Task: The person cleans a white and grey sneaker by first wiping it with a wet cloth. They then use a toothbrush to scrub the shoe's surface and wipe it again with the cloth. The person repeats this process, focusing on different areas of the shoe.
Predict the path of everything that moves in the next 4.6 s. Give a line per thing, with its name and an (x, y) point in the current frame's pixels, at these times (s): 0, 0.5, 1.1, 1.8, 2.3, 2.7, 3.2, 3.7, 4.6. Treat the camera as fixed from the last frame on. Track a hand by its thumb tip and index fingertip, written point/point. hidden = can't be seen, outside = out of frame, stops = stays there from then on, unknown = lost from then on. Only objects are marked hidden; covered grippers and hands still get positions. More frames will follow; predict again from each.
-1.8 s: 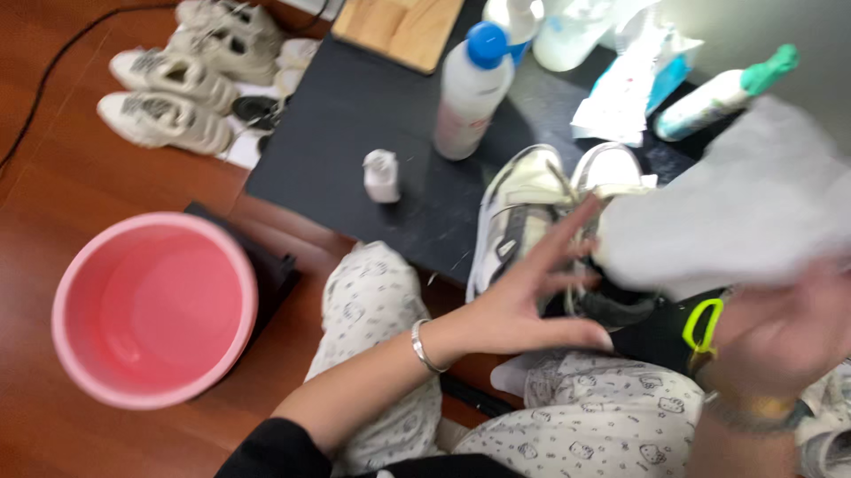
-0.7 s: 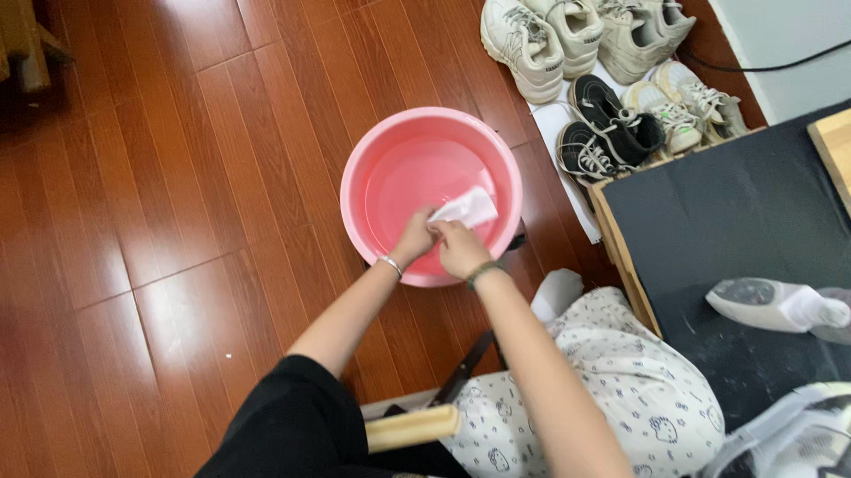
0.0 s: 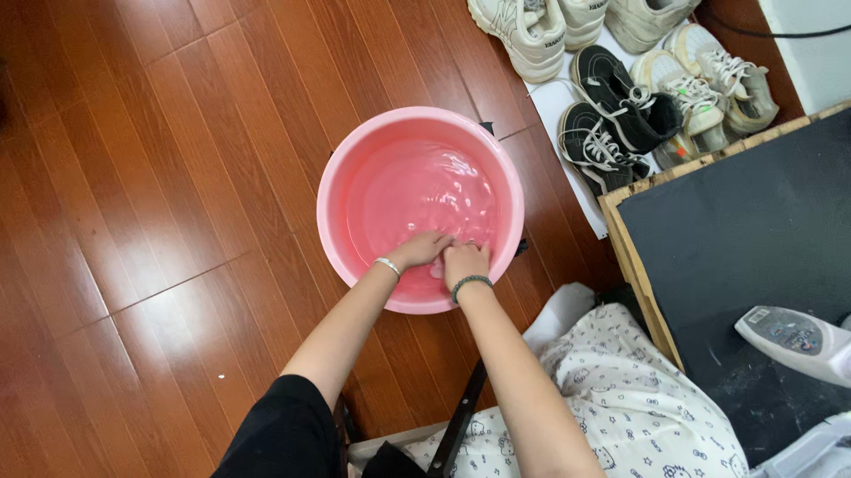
white wiping cloth: (445, 255) (443, 234) (441, 230) hidden hidden (447, 216) (427, 239) (404, 265) hidden
left hand: (453, 236)/(453, 243) (443, 214)/(444, 210) (446, 223)/(448, 196) (435, 221)/(445, 219) (434, 214)/(446, 215) (437, 220)/(453, 220) (421, 223)/(437, 215) (388, 235)/(420, 230) outside
right hand: (447, 261)/(449, 253) (452, 243)/(443, 223) (455, 213)/(435, 210) (460, 219)/(454, 232) (446, 228)/(465, 192) (448, 215)/(447, 207) (442, 217)/(445, 206) (414, 247)/(410, 227) outside

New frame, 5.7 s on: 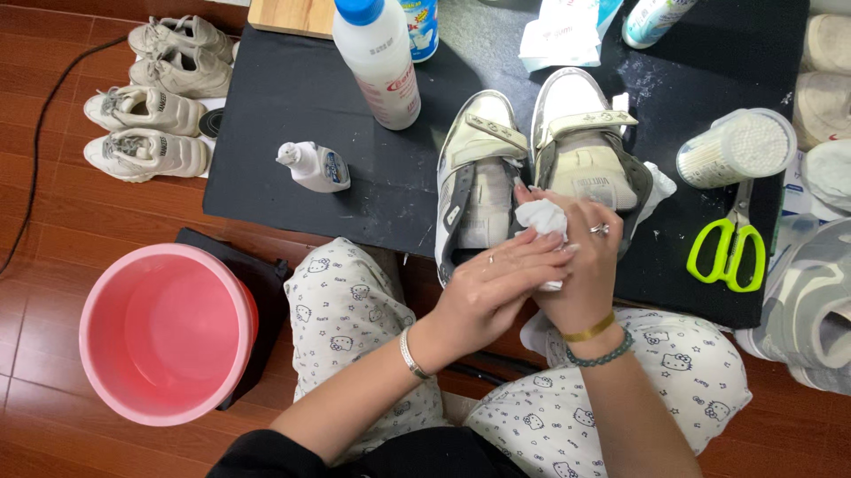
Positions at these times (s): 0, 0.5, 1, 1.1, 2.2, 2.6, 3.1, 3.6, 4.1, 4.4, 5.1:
white wiping cloth: (543, 226) (579, 255) (522, 245) (525, 248) (598, 279) (593, 254) (549, 168) (580, 185) (577, 174) (571, 177) (578, 181)
white and grey strap sneaker: (481, 179) (481, 179) (481, 179) (481, 179) (486, 204) (459, 170) (469, 199) (472, 184) (475, 178) (481, 172) (474, 169)
left hand: (538, 274)/(562, 262) (546, 273)/(573, 264) (515, 188)/(513, 193) (515, 180)/(514, 196) (498, 290)/(487, 282) (472, 234)/(447, 229) (482, 282)/(459, 275) (468, 269)/(446, 259) (465, 242)/(433, 248) (469, 234)/(433, 240) (469, 231)/(435, 237)
right hand: (523, 243)/(526, 209) (530, 241)/(544, 186) (544, 251)/(533, 248) (554, 248)/(537, 244) (615, 284)/(628, 244) (600, 262)/(619, 226) (556, 173)/(567, 156) (564, 212)/(600, 184) (572, 192)/(595, 169) (567, 196)/(592, 172) (570, 203)/(599, 175)

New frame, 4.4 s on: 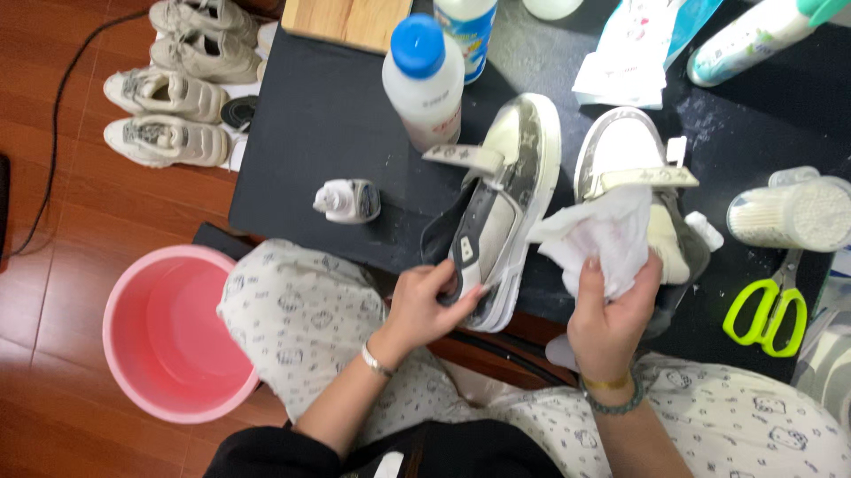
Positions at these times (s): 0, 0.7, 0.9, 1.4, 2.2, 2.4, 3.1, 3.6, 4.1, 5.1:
white wiping cloth: (598, 239) (605, 247) (600, 247) (604, 242) (589, 263) (595, 254) (590, 272) (565, 265) (588, 213) (496, 210)
white and grey strap sneaker: (500, 210) (494, 210) (494, 216) (515, 171) (498, 185) (504, 174) (493, 228) (484, 255) (486, 250) (464, 274)
left hand: (483, 287)/(445, 290) (483, 285)/(447, 288) (480, 288)/(446, 291) (483, 281)/(451, 282) (479, 288)/(457, 286) (480, 286)/(459, 283) (477, 280)/(458, 274) (480, 279)/(461, 272) (479, 272)/(469, 256) (470, 259)/(456, 256)
right hand: (592, 262)/(622, 235) (595, 273)/(630, 242) (596, 269)/(626, 240) (598, 266)/(627, 245) (591, 278)/(615, 258) (595, 277)/(623, 256) (589, 294)/(617, 268) (566, 289)/(594, 265) (583, 235)/(619, 215) (502, 248)/(505, 207)

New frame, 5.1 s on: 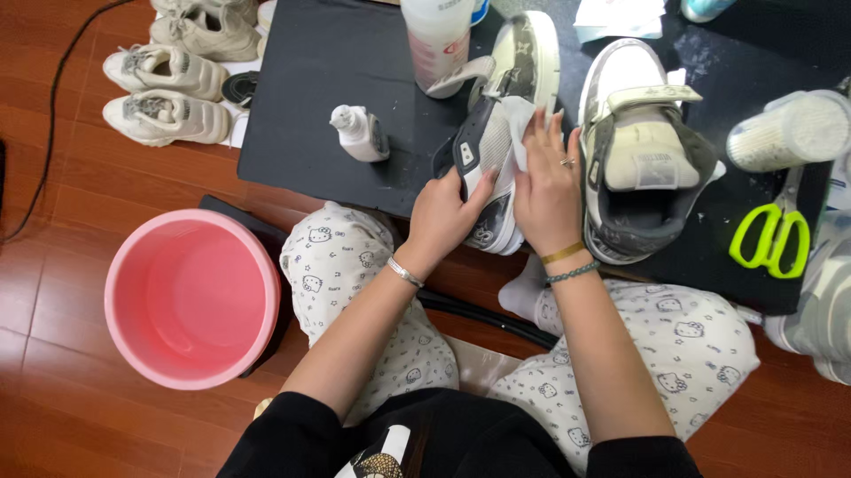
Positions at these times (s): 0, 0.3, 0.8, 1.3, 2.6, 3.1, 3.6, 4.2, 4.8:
white wiping cloth: (519, 130) (514, 168) (590, 157) (657, 146) (588, 125) (589, 191) (681, 259) (738, 254) (717, 277)
white and grey strap sneaker: (503, 130) (502, 122) (542, 133) (551, 125) (545, 124) (551, 125) (557, 158) (607, 164) (626, 144)
white and grey strap sneaker: (641, 153) (641, 153) (641, 153) (641, 153) (641, 153) (641, 153) (654, 145) (698, 147) (691, 158)
left hand: (492, 178)/(476, 185) (494, 169)/(471, 180) (542, 169)/(520, 181) (534, 173)/(523, 184) (531, 173)/(514, 187) (534, 170)/(516, 187) (577, 212)/(536, 221) (629, 257)/(599, 228) (652, 235)/(645, 206)
right hand: (523, 171)/(527, 124) (532, 201)/(520, 162) (606, 181)/(602, 162) (665, 149)/(658, 140) (585, 172)/(575, 152) (619, 213)/(604, 187) (700, 196)/(742, 191) (791, 202)/(800, 195) (756, 210)/(749, 238)

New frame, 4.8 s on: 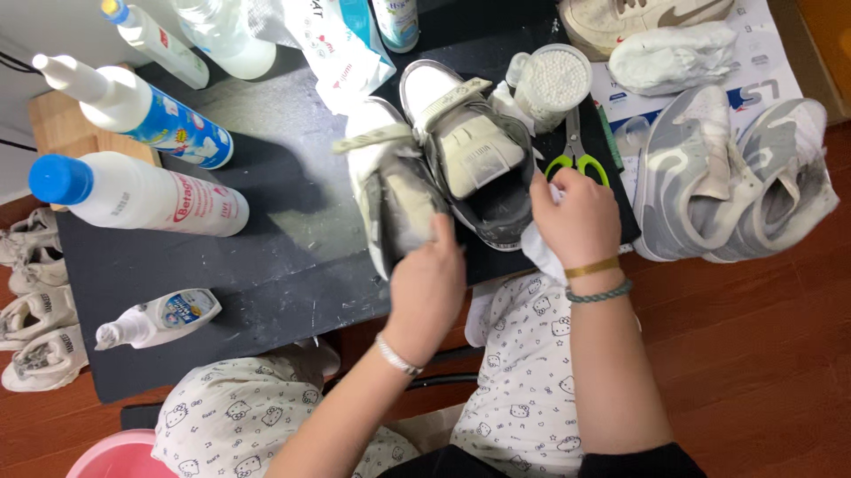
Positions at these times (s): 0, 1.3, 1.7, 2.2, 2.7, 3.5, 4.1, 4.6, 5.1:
white wiping cloth: (543, 246) (580, 59) (604, 127) (553, 192) (589, 188) (432, 238) (309, 198) (455, 223) (356, 189)
white and grey strap sneaker: (392, 183) (402, 182) (402, 182) (402, 185) (396, 194) (335, 204) (313, 226) (324, 219) (331, 226)
white and grey strap sneaker: (469, 153) (485, 133) (480, 131) (484, 144) (497, 134) stops
clear tub of cotton swabs: (549, 85) (548, 39) (542, 42) (542, 42) (542, 42) (542, 42) hidden hidden hidden
left hand: (461, 245)/(437, 226) (517, 231)/(513, 223) (495, 226)/(501, 213) (470, 268)/(452, 224) (448, 290)/(407, 255) (318, 263)/(329, 262) (303, 263)/(316, 270) (314, 266)/(325, 276) (312, 267)/(325, 277)
right hand: (535, 175)/(551, 197) (547, 66)/outside (595, 156)/(656, 84) (528, 181)/(541, 163) (576, 169)/(590, 152) (464, 210)/(450, 196) (343, 237)/(301, 216) (466, 179)/(450, 174) (376, 197)/(343, 188)

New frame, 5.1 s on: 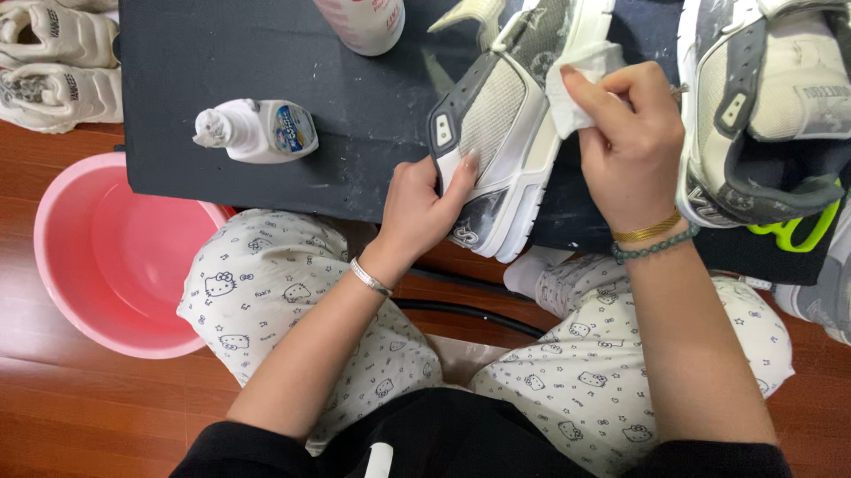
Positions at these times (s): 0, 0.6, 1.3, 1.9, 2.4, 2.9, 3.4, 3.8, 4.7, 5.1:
white wiping cloth: (581, 86) (581, 86) (550, 132) (672, 131) (545, 130) (546, 142) (632, 136) (639, 176) (519, 98) (519, 140)
white and grey strap sneaker: (512, 119) (510, 118) (495, 117) (509, 127) (493, 122) (492, 114) (510, 136) (515, 133) (506, 85) (527, 71)
left hand: (477, 160)/(463, 178) (477, 160)/(460, 185) (460, 150)/(460, 180) (466, 156)/(464, 187) (463, 156)/(467, 179) (462, 162)/(471, 181) (461, 150)/(467, 179) (463, 139)/(469, 176) (465, 134)/(477, 158) (481, 141)/(480, 171)
right hand: (592, 108)/(574, 76) (610, 110)/(587, 61) (506, 204)/(497, 162) (689, 137)/(686, 118) (513, 203)/(493, 178) (496, 208)/(491, 178) (687, 127)/(686, 101) (657, 169)/(667, 144) (506, 143)/(538, 96) (507, 196)/(527, 149)

